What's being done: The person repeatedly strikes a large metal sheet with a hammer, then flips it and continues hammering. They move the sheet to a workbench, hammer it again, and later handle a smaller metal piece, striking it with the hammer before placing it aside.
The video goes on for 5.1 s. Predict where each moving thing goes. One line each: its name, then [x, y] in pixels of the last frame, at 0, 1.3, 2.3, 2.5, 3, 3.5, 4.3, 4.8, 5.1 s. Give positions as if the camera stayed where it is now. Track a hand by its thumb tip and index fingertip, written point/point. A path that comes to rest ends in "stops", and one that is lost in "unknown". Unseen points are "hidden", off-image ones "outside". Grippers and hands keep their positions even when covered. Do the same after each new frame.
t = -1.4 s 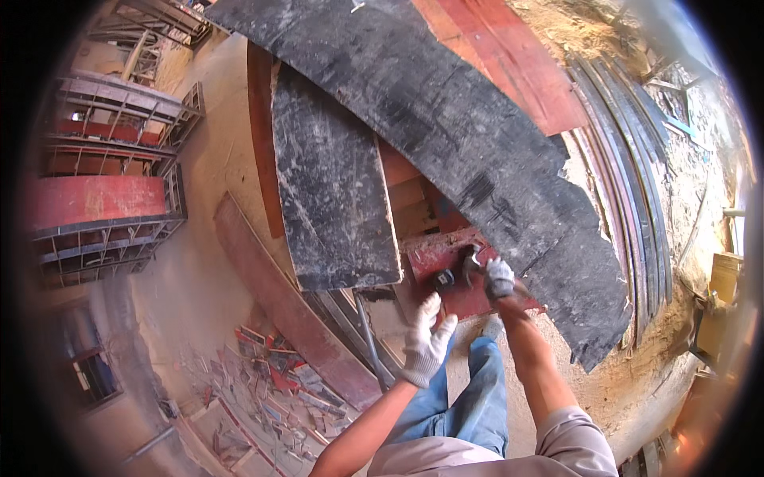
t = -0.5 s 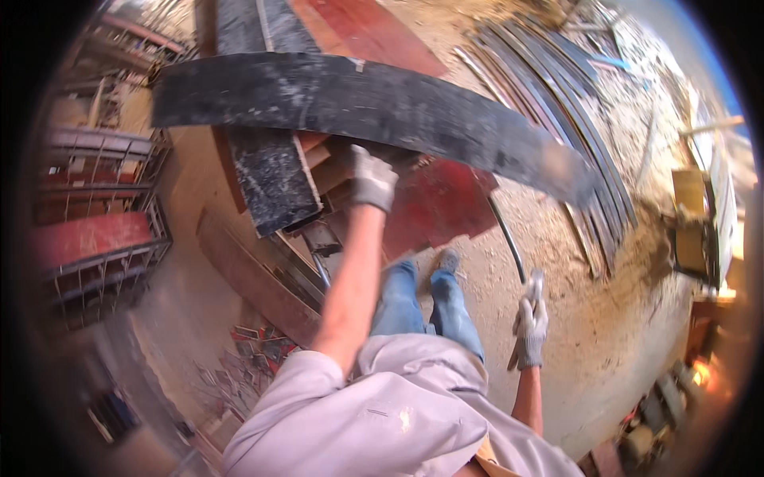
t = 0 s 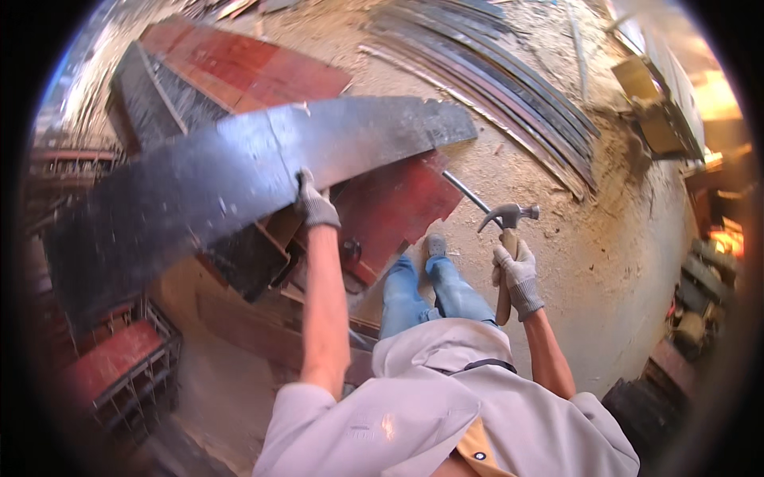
claw hammer with wooden handle: [509, 248] [417, 178] [436, 172] [447, 158] [450, 156] [442, 180] [441, 177] [451, 189] [441, 190]
glossy black board with chipped end: [263, 161] [345, 205] [355, 211] [355, 209] [354, 209] [356, 210] [333, 239] [325, 268] [314, 286]
left hand: [299, 165]/[300, 167] [328, 249]/[339, 251] [336, 248]/[351, 253] [338, 242]/[351, 245] [338, 247]/[351, 249] [341, 251]/[352, 254] [339, 245]/[347, 250] [351, 256]/[356, 257] [345, 267]/[351, 269]
right hand: [499, 242]/[499, 242] [414, 175]/[412, 186] [431, 178]/[438, 181] [438, 153]/[444, 161] [438, 156]/[442, 165] [429, 176]/[438, 179] [424, 175]/[423, 174] [437, 181]/[436, 176] [429, 189]/[425, 187]

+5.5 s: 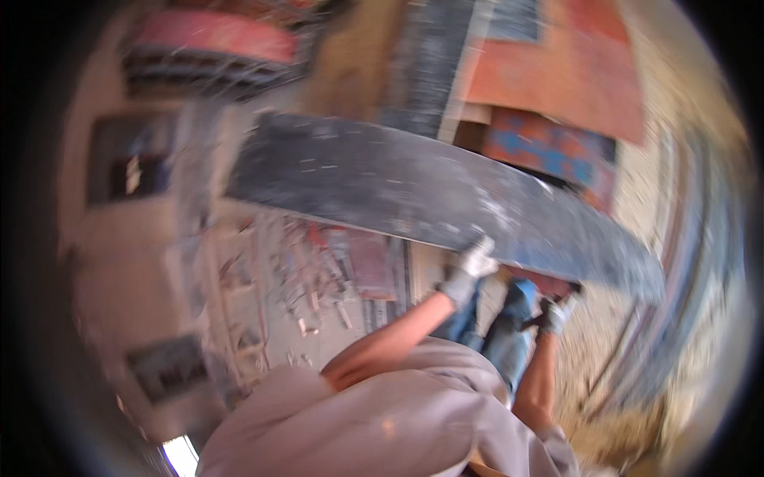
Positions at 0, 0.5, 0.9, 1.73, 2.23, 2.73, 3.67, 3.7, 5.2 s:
claw hammer with wooden handle: [553, 308] [573, 312] [390, 231] [358, 239] [348, 258] [365, 257] [378, 252] [371, 248] [217, 226]
glossy black board with chipped end: [460, 200] [445, 182] [375, 173] [354, 167] [346, 179] [344, 176] [349, 169] [347, 172] [253, 201]
left hand: [476, 236]/[483, 238] [395, 203]/[403, 201] [328, 192]/[361, 190] [340, 189]/[353, 191] [324, 201]/[350, 199] [328, 202]/[352, 201] [336, 213]/[351, 211] [337, 217]/[350, 211] [226, 197]/[230, 188]
right hand: [543, 291]/[548, 284] [566, 303]/[572, 308] [376, 239]/[387, 236] [345, 241]/[351, 236] [334, 265]/[347, 267] [358, 261]/[370, 257] [359, 262]/[370, 253] [360, 264]/[370, 256] [214, 231]/[224, 233]

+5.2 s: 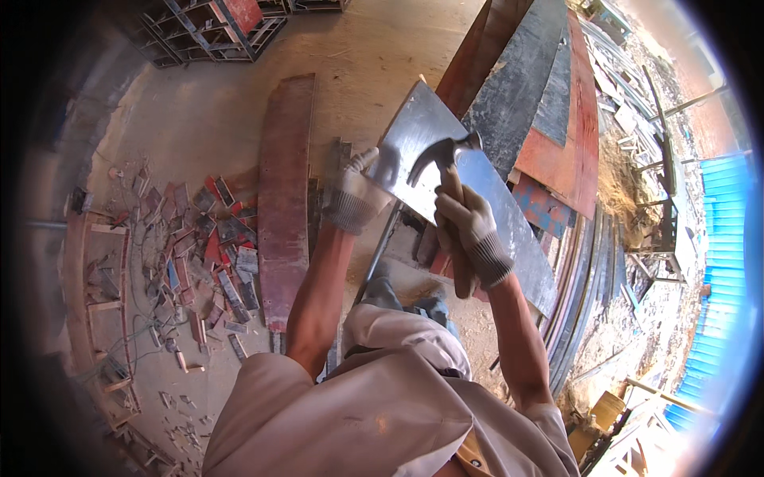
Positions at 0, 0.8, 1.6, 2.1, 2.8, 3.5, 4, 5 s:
claw hammer with wooden handle: [452, 191] [408, 202] [437, 193] [450, 201] [453, 226] [418, 203] [437, 185] [451, 214]
left hand: [361, 146]/[389, 140] [395, 132]/[403, 138] [353, 148]/[379, 142] [357, 155]/[378, 155] [363, 160]/[389, 158] [369, 159]/[382, 152] [367, 165]/[376, 155] [369, 168]/[380, 158]
right hand: [439, 195]/[440, 206] [378, 208]/[395, 202] [417, 209]/[430, 204] [433, 199]/[449, 197] [432, 223]/[440, 224] [403, 209]/[410, 211] [421, 186]/[422, 191] [423, 208]/[427, 179]

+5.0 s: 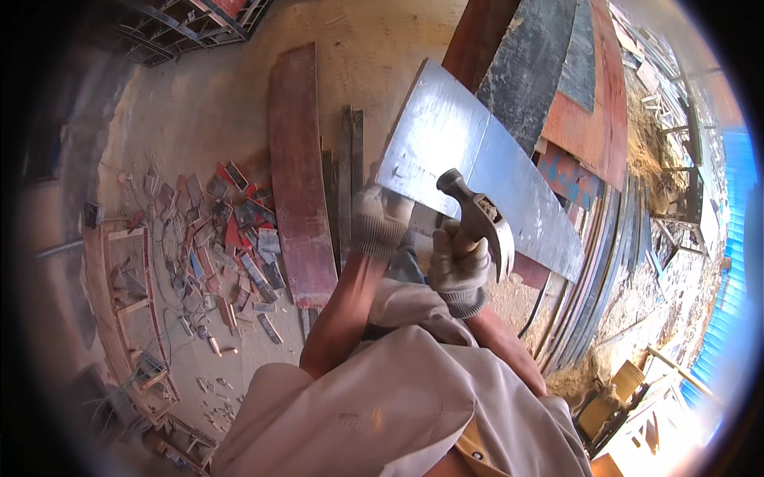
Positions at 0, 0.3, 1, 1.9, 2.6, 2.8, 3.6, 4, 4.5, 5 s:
claw hammer with wooden handle: [468, 233] [465, 221] [476, 210] [454, 247] [545, 254] [568, 288] [582, 340] [526, 424] [536, 408] [546, 391]
glossy black board with chipped end: [483, 171] [491, 174] [486, 172] [485, 178] [521, 184] [552, 205] [616, 342] [567, 400] [471, 472] [471, 472]
left hand: [374, 172]/[384, 159] [392, 169]/[402, 160] [365, 150]/[377, 141] [383, 167]/[392, 164] [414, 105]/[413, 112] [500, 148]/[490, 148] [653, 367]/[655, 351] [624, 427]/[631, 417] [555, 434]/[560, 426] [487, 207]/[477, 215]
right hand: [436, 226]/[438, 193] [445, 225]/[450, 204] [463, 231]/[473, 210] [438, 241]/[440, 217] [532, 248]/[528, 253] [577, 271]/[569, 271] [597, 340]/[586, 332] [534, 427]/[532, 422] [496, 435]/[491, 434] [551, 381]/[546, 386]

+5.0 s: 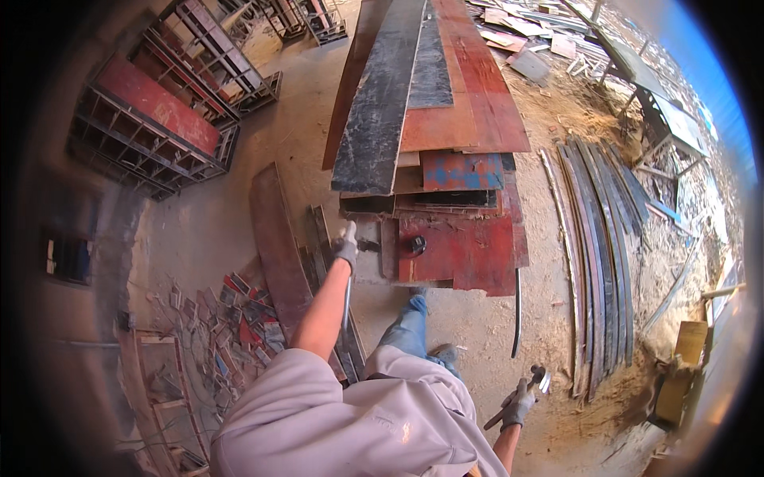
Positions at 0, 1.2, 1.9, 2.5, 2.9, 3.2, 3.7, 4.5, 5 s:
claw hammer with wooden handle: [523, 394] [547, 270] [492, 354] [505, 390] [495, 453] [476, 459] outside outside outside
black board with white scuffs and pale edge: [380, 95] [474, 107] [465, 177] [470, 202] [485, 256] [471, 260] [462, 280] outside outside
left hand: [354, 222]/[351, 232] [465, 244]/[474, 258] [445, 245]/[447, 265] [439, 196]/[441, 211] [486, 254]/[470, 259] [488, 277]/[469, 281] [475, 234]/[470, 238] outside outside
right hand: [524, 379]/[521, 387] [537, 261]/[539, 260] [515, 333]/[504, 329] [513, 372]/[512, 373] [495, 437]/[486, 438] [473, 443]/[467, 444] outside outside outside

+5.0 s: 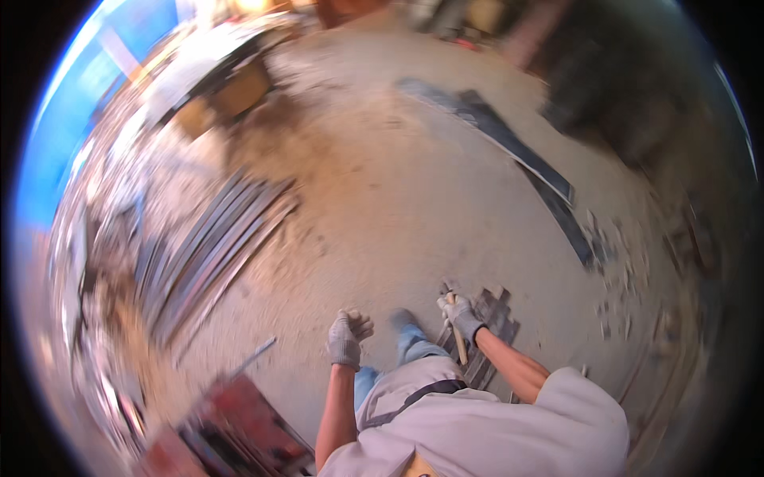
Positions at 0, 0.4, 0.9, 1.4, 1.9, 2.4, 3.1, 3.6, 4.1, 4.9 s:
claw hammer with wooden handle: [455, 316] [311, 397] [243, 427] [218, 430] [224, 429] [208, 449] [248, 427] [293, 434] [326, 410] [437, 421]
left hand: [343, 309]/[361, 313] [274, 448]/[284, 449] outside/[276, 474] outside outside outside [289, 475]/[295, 471] outside outside [240, 452]/[249, 433]
right hand: [439, 299]/[442, 307] [294, 396]/[298, 393] [238, 429]/[241, 428] [216, 430]/[218, 429] [225, 432]/[227, 427] [201, 447]/[206, 446] [240, 433]/[249, 429] [278, 441]/[293, 436] [312, 417]/[331, 414] [435, 435]/[457, 425]

